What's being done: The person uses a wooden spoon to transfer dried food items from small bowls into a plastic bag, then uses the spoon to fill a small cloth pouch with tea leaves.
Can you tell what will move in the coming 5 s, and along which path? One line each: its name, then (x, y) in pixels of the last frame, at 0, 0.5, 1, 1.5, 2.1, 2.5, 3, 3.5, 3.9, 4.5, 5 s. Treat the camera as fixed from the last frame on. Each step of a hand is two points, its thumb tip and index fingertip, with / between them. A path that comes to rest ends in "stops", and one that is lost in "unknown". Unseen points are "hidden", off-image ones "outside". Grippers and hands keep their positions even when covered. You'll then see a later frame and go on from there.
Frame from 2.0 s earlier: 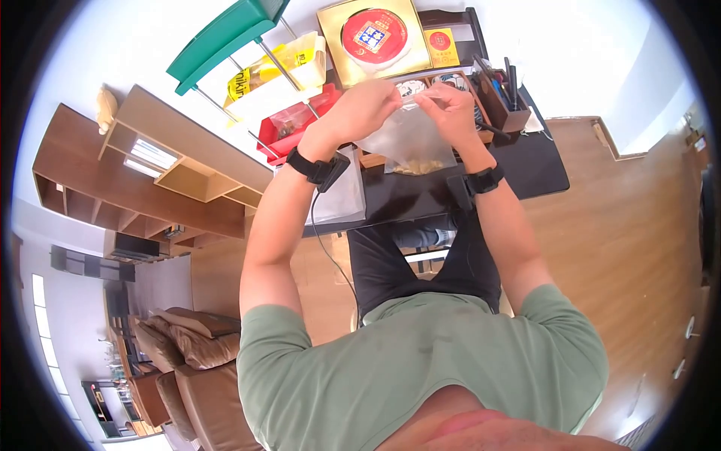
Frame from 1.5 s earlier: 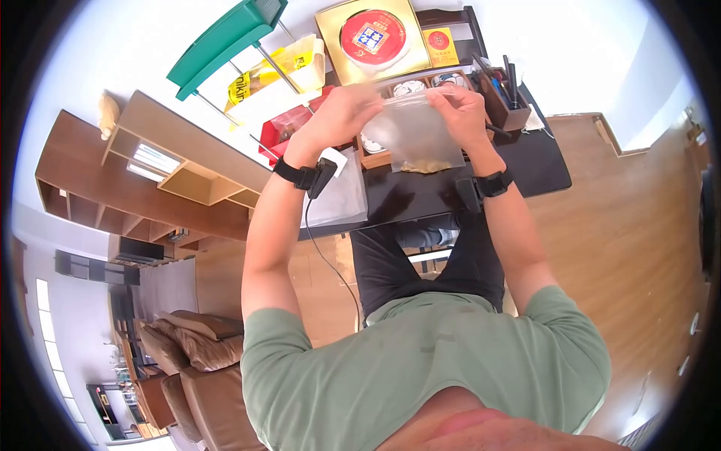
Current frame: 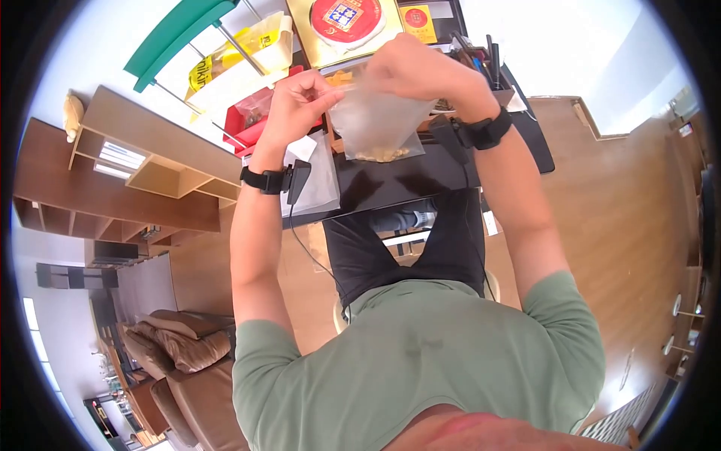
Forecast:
clear zip bag with dried food: (380, 124) (368, 125) (385, 145) (388, 167) (372, 165) (249, 144) (265, 107) (271, 102) (265, 105) stops
small white square pouch: (302, 148) (302, 148) (302, 148) (302, 148) (302, 148) (302, 148) (302, 148) (302, 148) (302, 148) (305, 144) (419, 188)
left hand: (339, 94)/(331, 96) (332, 107)/(324, 98) (349, 154)/(349, 149) (345, 155)/(338, 132) (344, 172)/(343, 162) (237, 159)/(237, 151) (248, 107)/(251, 106) (256, 102)/(241, 94) (263, 126)/(245, 114) (300, 151)/(301, 154) (385, 192)/(385, 193)
right hand: (380, 83)/(384, 78) (390, 85)/(393, 75) (403, 145)/(402, 128) (417, 147)/(412, 127) (385, 150)/(379, 147) (394, 160)/(396, 156) (393, 166)/(396, 165) (394, 167)/(397, 166) (393, 167)/(396, 167) (393, 168)/(395, 165) (438, 182)/(438, 179)

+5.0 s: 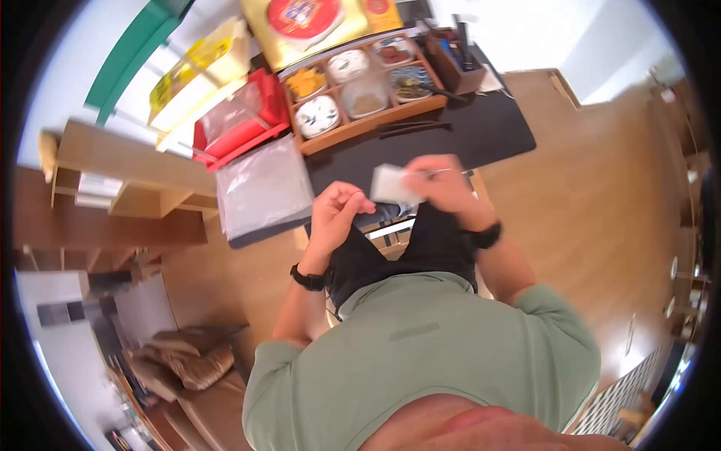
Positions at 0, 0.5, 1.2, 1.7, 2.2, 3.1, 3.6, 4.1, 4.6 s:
small white square pouch: (393, 184) (492, 73) (486, 84) stops
empty clear zip bag: (265, 189) (265, 189) (265, 189) (265, 189) (265, 189) (255, 193) (318, 198) (345, 191) (342, 186)
left hand: (358, 192)/(358, 193) (292, 208)/(281, 204) (292, 204)/(288, 207) (308, 203)/(301, 205) (308, 204)/(299, 206) (270, 203)/(269, 199) (367, 209)/(362, 205) (279, 184)/(273, 182) (271, 176)/(273, 181)
right hand: (412, 176)/(412, 172) (504, 69)/(504, 73) (487, 78)/(496, 78) (500, 84)/(517, 70) (438, 132)/(440, 133) (422, 141)/(425, 145) (362, 173)/(360, 176) (385, 162)/(385, 167) (392, 156)/(391, 161)

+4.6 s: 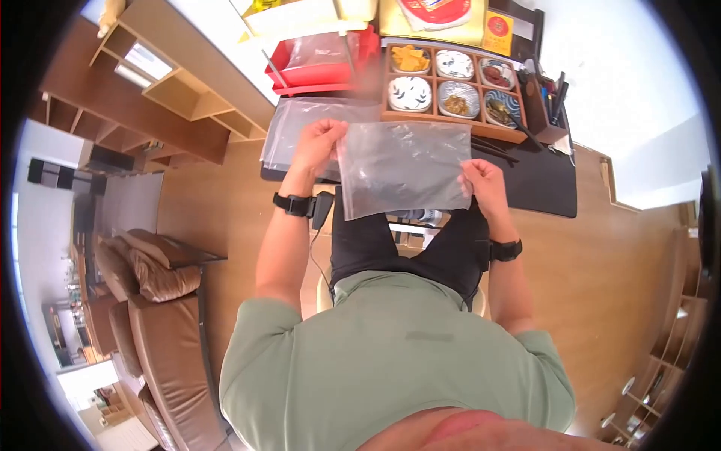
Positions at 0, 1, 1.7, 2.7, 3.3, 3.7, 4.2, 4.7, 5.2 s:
empty clear zip bag: (404, 168) (425, 171) (431, 187) (446, 189) (436, 201) (428, 169) (421, 182) (422, 171) (412, 180)
left hand: (344, 125)/(344, 131) (379, 157)/(371, 153) (389, 156)/(388, 144) (405, 209)/(419, 184) (382, 149)/(401, 147) (391, 146)/(400, 147) (417, 150)/(421, 150) (383, 163)/(390, 166) (393, 158)/(402, 157)
right hand: (464, 164)/(459, 168) (414, 163)/(415, 167) (449, 180)/(449, 173) (493, 191)/(492, 184) (480, 157)/(478, 153) (463, 160)/(460, 157) (448, 172)/(449, 163) (446, 154)/(445, 147) (437, 169)/(435, 162)

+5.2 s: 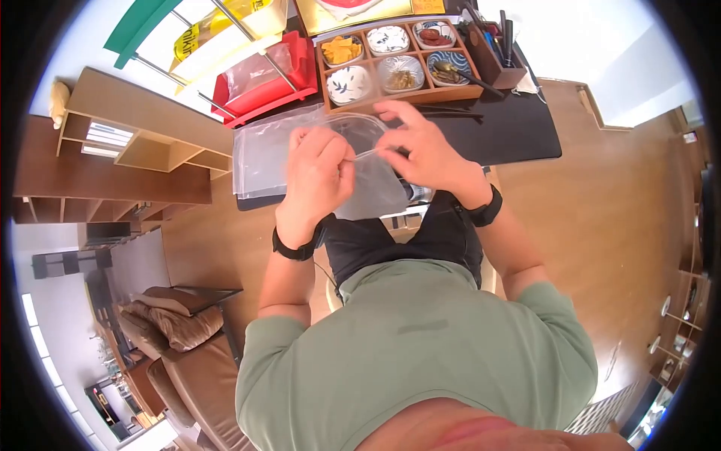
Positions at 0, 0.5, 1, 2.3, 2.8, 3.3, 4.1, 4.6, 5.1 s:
empty clear zip bag: (367, 173) (366, 153) (382, 127) (372, 132) (366, 129) (365, 131) (369, 85) (367, 107) (378, 120)
dark wooden tongs: (451, 113) (451, 113) (451, 113) (440, 106) (415, 111) (420, 98) (444, 35) (432, 20) (422, 32)
left hand: (335, 159)/(342, 157) (330, 136)/(338, 112) (353, 103)/(347, 65) (329, 104)/(326, 99) (328, 101)/(326, 97) (328, 95)/(325, 95) (355, 123)/(356, 80) (348, 133)/(354, 100) (340, 97)/(336, 93)
right hand: (386, 154)/(382, 148) (384, 126)/(378, 119) (400, 93)/(393, 85) (459, 116)/(462, 113) (407, 130)/(424, 131) (403, 120)/(409, 111) (403, 59)/(433, 67) (406, 54)/(437, 56) (392, 69)/(422, 66)

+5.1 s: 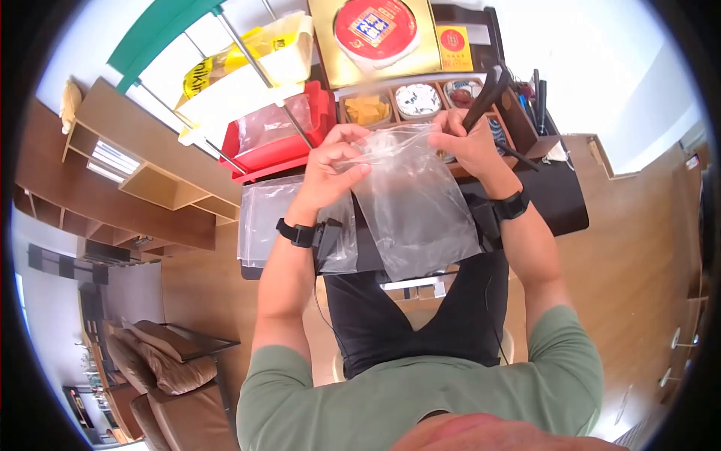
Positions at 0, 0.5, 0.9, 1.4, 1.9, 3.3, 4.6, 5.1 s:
empty clear zip bag: (412, 201) (425, 205) (430, 213) (414, 203) (423, 208) (404, 233) (405, 207) (403, 206)
dark wooden tongs: (482, 101) (487, 106) (486, 106) (453, 114) (460, 119) (460, 127) (459, 168) (457, 170)
left hand: (369, 170)/(365, 164) (365, 148)/(368, 138) (418, 141)/(425, 133) (412, 122)/(417, 122) (410, 153)/(396, 140) (426, 176)/(427, 156) (380, 189)/(377, 160) (360, 176)/(363, 173)
right hand: (430, 140)/(464, 138) (436, 144)/(470, 142) (438, 150)/(472, 146) (428, 168)/(460, 155) (426, 163)/(460, 154) (431, 173)/(463, 163) (428, 171)/(455, 167) (433, 170)/(449, 165)

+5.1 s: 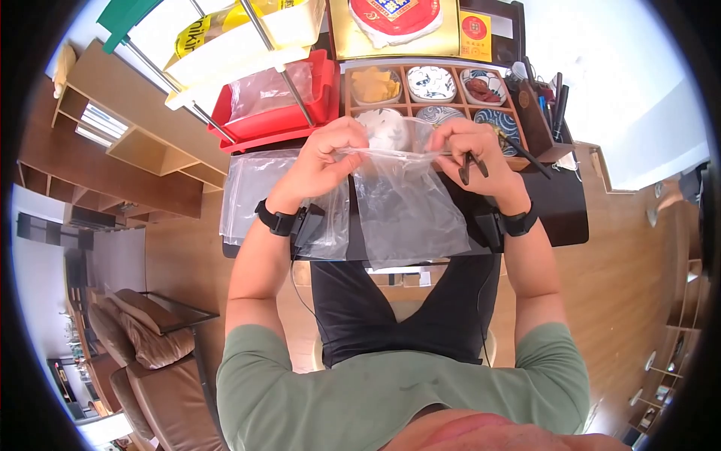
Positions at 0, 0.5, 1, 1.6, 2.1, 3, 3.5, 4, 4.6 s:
empty clear zip bag: (407, 197) (405, 197) (392, 189) (390, 188) (392, 191) (396, 191) (396, 186) stops
dark wooden tongs: (471, 166) (442, 57) (420, 46) (510, 12) (407, 132) (426, 61) (411, 69) stops
left hand: (362, 158)/(365, 155) (359, 156)/(368, 150) (347, 145)/(354, 139) (348, 145)/(348, 142) (340, 142)/(348, 140) (348, 146)/(358, 140) stops
right hand: (444, 161)/(463, 159) (465, 64)/(468, 60) (431, 51)/(435, 39) (474, 22)/(469, 17) (421, 147)/(419, 131) (414, 45)/(418, 51) (396, 75)/(403, 66) stops

